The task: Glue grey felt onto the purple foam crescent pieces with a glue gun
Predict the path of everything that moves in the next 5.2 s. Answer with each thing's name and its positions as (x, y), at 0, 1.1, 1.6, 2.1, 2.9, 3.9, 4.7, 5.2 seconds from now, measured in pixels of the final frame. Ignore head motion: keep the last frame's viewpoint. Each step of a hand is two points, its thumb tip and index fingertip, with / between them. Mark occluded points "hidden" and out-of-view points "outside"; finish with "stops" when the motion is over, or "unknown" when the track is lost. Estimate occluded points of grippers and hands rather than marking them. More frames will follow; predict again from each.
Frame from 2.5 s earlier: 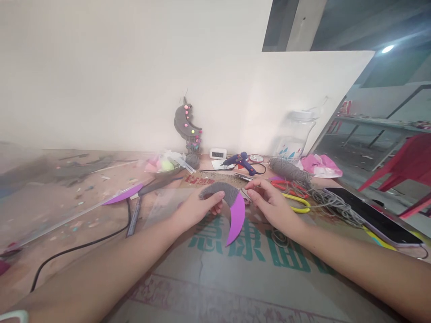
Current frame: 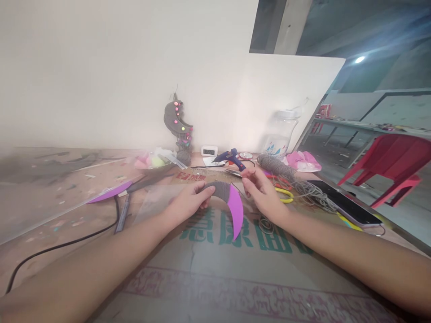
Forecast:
grey yarn strand: hidden (234, 188) (235, 184) (235, 187) (239, 178) (235, 186) (237, 184) (235, 190)

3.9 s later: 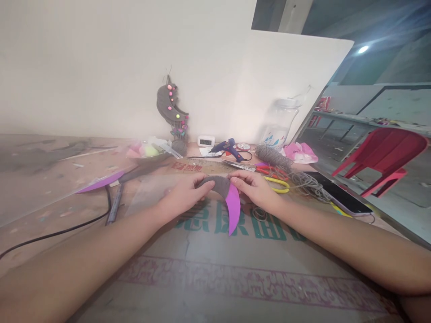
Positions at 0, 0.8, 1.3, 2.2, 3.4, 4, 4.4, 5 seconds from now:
purple foam crescent partly wrapped in grey yarn: (228, 189) (228, 189) (228, 190) (227, 194) (216, 179) (210, 172) (205, 169) (210, 178)
grey yarn strand: (232, 176) (234, 174) (232, 180) (229, 182) (240, 184) (249, 176) (262, 176) (285, 178)
left hand: (214, 183)/(208, 193) (214, 183)/(208, 192) (215, 183)/(208, 192) (216, 184)/(207, 197) (208, 170)/(211, 187) (199, 167)/(196, 178) (194, 165)/(194, 173) (200, 168)/(195, 179)
right hand: (231, 180)/(227, 182) (234, 174)/(235, 189) (228, 184)/(234, 192) (227, 187)/(234, 196) (242, 184)/(239, 186) (245, 181)/(232, 171) unknown

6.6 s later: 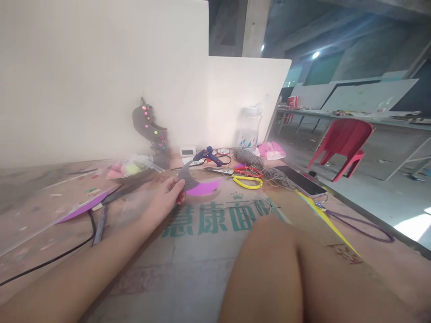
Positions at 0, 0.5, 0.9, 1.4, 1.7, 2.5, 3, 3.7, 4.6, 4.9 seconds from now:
dark blue glue gun: (207, 155) (207, 155) (207, 155) (207, 154) (207, 152) (221, 177) (221, 186) stops

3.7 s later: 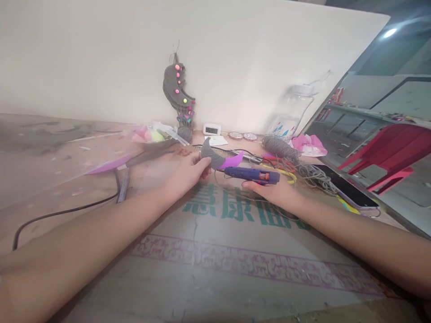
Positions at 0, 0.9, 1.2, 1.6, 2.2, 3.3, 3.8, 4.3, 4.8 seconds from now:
dark blue glue gun: (252, 175) (252, 174) (253, 172) (254, 169) (257, 166) (280, 130) (234, 134) stops
right hand: (242, 183)/(240, 175) (242, 181)/(243, 173) (243, 180)/(245, 173) (245, 177)/(248, 172) (248, 174)/(252, 169) (273, 134)/(265, 150) (235, 138)/(235, 140) (247, 150)/(246, 160) (230, 188)/(228, 195)

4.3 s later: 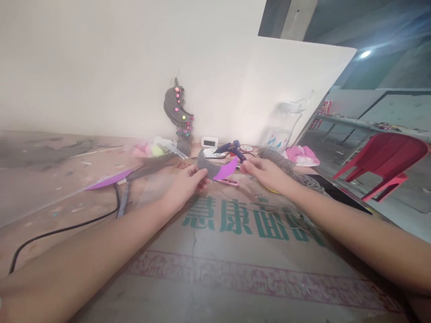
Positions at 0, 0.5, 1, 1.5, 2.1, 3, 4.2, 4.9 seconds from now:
purple foam crescent partly wrapped in grey yarn: (217, 170) (220, 174) (225, 189) (230, 191) (228, 191) (229, 189) (229, 191) (230, 193)
grey yarn strand: hidden (220, 195) (235, 188) (239, 180) (236, 184) (237, 185) (222, 189) (222, 191)
left hand: (210, 169)/(204, 177) (213, 174)/(208, 181) (214, 188)/(221, 183) (225, 194)/(223, 187) (217, 186)/(219, 185) (221, 191)/(222, 185) (220, 190)/(220, 189) (221, 192)/(221, 191)
right hand: (243, 163)/(242, 172) (228, 201)/(226, 207) (239, 189)/(233, 194) (244, 177)/(241, 183) (241, 186)/(239, 190) (242, 188)/(242, 191) (241, 190)/(231, 174) (238, 189)/(233, 190)

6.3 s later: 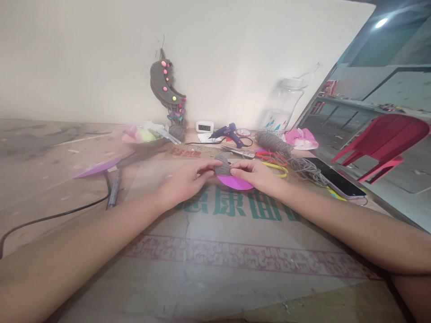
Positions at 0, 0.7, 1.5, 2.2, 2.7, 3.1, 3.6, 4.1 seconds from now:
left hand: (213, 173)/(222, 166) (215, 177)/(222, 166) (215, 178)/(221, 167) (216, 176)/(221, 168) (216, 176)/(221, 171) (216, 176)/(222, 169) (215, 169)/(218, 160) (214, 168)/(209, 179)

